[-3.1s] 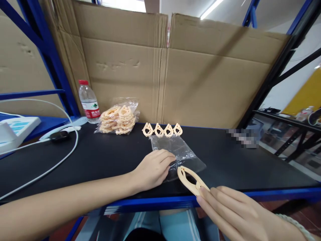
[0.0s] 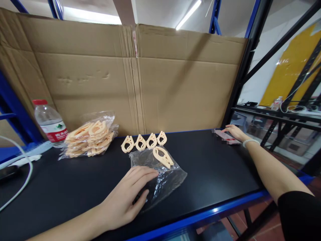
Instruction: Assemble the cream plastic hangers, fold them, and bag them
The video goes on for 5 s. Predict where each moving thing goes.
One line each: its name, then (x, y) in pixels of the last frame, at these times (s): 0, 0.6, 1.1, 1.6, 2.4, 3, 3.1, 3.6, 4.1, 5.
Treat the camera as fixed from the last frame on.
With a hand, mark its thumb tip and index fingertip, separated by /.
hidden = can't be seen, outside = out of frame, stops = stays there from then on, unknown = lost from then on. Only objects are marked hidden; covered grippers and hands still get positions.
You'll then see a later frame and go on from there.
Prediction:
clear plastic bag: (160, 174) (158, 177) (158, 176) (156, 178) (154, 182) (154, 181) (154, 180) (153, 179) (153, 178) (148, 171)
cream folding plastic hanger: (161, 139) (161, 139) (161, 139) (161, 139) (162, 140) (177, 144) (177, 144) (178, 147) (175, 154) (139, 178)
left hand: (146, 189)/(161, 176) (146, 189)/(161, 177) (146, 190)/(161, 178) (143, 191)/(153, 189) (137, 181)/(135, 183) (139, 183)/(143, 179) (139, 184)/(144, 179) (140, 194)/(142, 186) (133, 190)/(145, 187) (125, 182)/(130, 179)
right hand: (225, 129)/(223, 130) (233, 138)/(228, 133) (234, 137)/(230, 133) (236, 126)/(230, 123) (172, 138)/(159, 136) (186, 147)/(180, 145) (185, 146)/(180, 145) (189, 150)/(184, 150) (189, 151)/(187, 146) (143, 198)/(145, 197)

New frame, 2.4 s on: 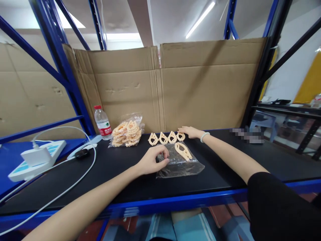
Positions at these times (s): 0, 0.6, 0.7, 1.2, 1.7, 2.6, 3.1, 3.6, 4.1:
clear plastic bag: (180, 161) (180, 161) (179, 161) (179, 160) (178, 160) (175, 153) (177, 158) (176, 160) (174, 162)
cream folding plastic hanger: (181, 136) (195, 140) (195, 139) (196, 141) (195, 141) (170, 156) (171, 157) (169, 154) (167, 154)
left hand: (168, 160)/(166, 161) (169, 161)/(171, 159) (169, 162)/(172, 159) (169, 169)/(171, 164) (164, 167)/(172, 167) (159, 160)/(163, 158) (206, 213)/(191, 175) (211, 220)/(191, 180) (212, 218)/(195, 179)
right hand: (189, 134)/(178, 132) (203, 142)/(197, 141) (203, 141)/(198, 140) (206, 144)/(202, 144) (208, 139)/(205, 136) (174, 169)/(174, 170) (172, 171)/(174, 172) (174, 174)/(172, 172) (185, 164)/(173, 166)

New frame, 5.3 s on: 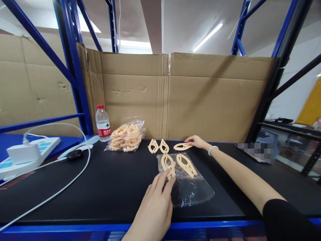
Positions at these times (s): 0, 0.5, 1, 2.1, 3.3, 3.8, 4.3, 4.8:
clear plastic bag: (185, 178) (184, 178) (185, 178) (178, 177) (184, 177) stops
cream folding plastic hanger: (183, 146) (188, 147) (215, 179) (185, 165) stops
cream folding plastic hanger: (164, 147) (164, 147) (164, 147) (164, 147) (163, 147) (174, 146) (173, 146) (192, 153)
right hand: (188, 143)/(185, 143) (195, 148)/(190, 150) (235, 216)/(219, 192) (182, 181)/(179, 176) (167, 144)/(161, 145) (181, 144)/(176, 144) (181, 142)/(178, 145) (199, 158)/(195, 158)

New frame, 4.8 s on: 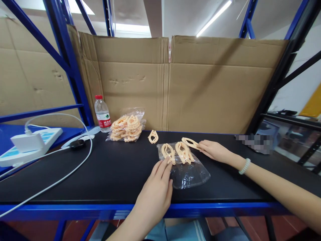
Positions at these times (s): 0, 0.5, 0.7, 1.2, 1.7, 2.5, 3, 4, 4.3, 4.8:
cream folding plastic hanger: (192, 143) (220, 179) (223, 185) (191, 180) (168, 151) (167, 154) stops
cream folding plastic hanger: (153, 137) (153, 137) (153, 137) (153, 137) (153, 137) (153, 137) (158, 138) (186, 142) (187, 141) (190, 143)
right hand: (199, 148)/(194, 148) (246, 217)/(230, 197) (256, 217)/(235, 203) (218, 217)/(198, 201) (171, 170)/(166, 163) (163, 132)/(154, 132) (163, 135)/(158, 135) (195, 146)/(191, 145) (197, 144)/(192, 144) (197, 146)/(195, 147)

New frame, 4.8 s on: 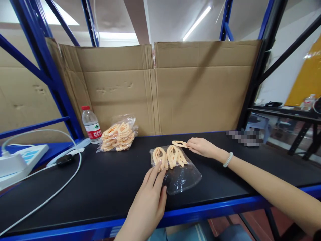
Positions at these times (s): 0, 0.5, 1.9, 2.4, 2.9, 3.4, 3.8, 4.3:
clear plastic bag: (176, 169) (175, 168) (173, 168) (171, 167) (170, 167) (168, 168) (168, 167) (173, 169)
cream folding plastic hanger: (181, 144) (183, 139) (179, 175) (174, 179) (173, 159) (172, 155) stops
left hand: (162, 185)/(168, 167) (163, 184)/(167, 165) (163, 184)/(167, 163) (163, 186)/(166, 162) (163, 189)/(165, 162) (163, 187)/(164, 162) (164, 186)/(166, 163) (145, 184)/(157, 181)
right hand: (189, 146)/(187, 148) (189, 138)/(188, 138) (192, 173)/(185, 174) (185, 198)/(179, 198) (178, 178)/(175, 176) (175, 169)/(178, 171) (177, 172)/(174, 170) (196, 163)/(192, 163)

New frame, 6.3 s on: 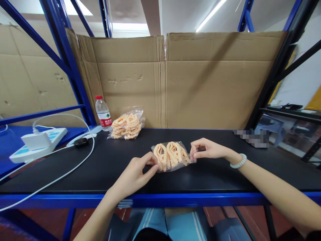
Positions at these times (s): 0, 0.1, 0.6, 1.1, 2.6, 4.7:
clear plastic bag: (172, 157) (171, 157) (171, 158) (171, 158) (169, 157) (166, 186)
cream folding plastic hanger: (160, 156) (160, 156) (160, 159) (160, 158) (159, 158) (149, 184)
cream folding plastic hanger: (176, 155) (175, 155) (175, 156) (175, 156) (173, 154) (172, 181)
left hand: (158, 166)/(159, 169) (158, 165)/(158, 168) (155, 159)/(153, 160) (153, 159)/(153, 158) (150, 166)/(157, 166) (144, 203)/(155, 190)
right hand: (194, 158)/(196, 159) (194, 158)/(196, 158) (192, 154)/(198, 155) (188, 152)/(194, 158) (184, 155)/(187, 152) (196, 190)/(185, 183)

